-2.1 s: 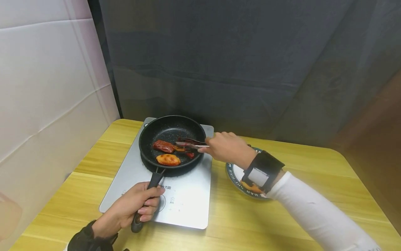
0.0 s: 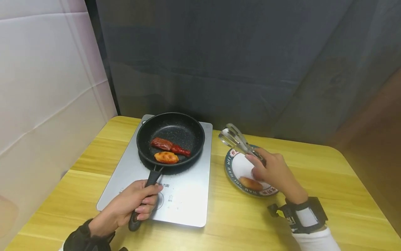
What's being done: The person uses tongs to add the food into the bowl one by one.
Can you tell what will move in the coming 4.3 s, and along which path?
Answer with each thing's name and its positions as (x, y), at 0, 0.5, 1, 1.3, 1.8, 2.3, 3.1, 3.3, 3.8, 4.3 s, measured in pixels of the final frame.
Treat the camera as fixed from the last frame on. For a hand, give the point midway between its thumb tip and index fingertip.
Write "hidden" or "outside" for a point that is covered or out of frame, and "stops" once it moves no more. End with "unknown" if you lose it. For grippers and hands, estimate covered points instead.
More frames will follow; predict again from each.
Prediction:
metal tongs: (239, 143) (269, 153) (279, 169) (280, 177) (280, 180) (277, 181) (276, 179) (273, 174) (261, 160) (241, 144)
plump orange-red drumstick: (257, 172) (257, 172) (257, 172) (257, 172) (257, 172) (260, 173) (260, 172) (258, 168) (247, 155) (225, 139)
right hand: (254, 156) (281, 165) (294, 181) (296, 189) (295, 192) (295, 194) (297, 194) (296, 190) (284, 175) (264, 158)

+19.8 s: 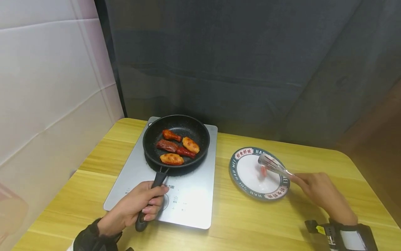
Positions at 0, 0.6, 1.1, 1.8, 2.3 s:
metal tongs: (276, 167) (263, 147) (238, 129) (199, 119) hidden
pink shrimp: (264, 169) (251, 151) (227, 136) (192, 126) hidden
right hand: (295, 177) (282, 158) (256, 141) (219, 129) unknown

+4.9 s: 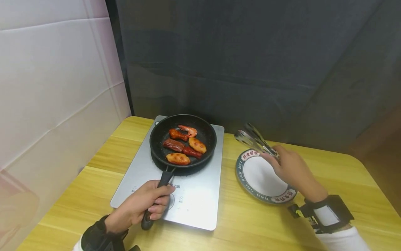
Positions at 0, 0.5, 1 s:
metal tongs: (257, 142) (277, 164) hidden
right hand: (272, 151) (293, 175) unknown

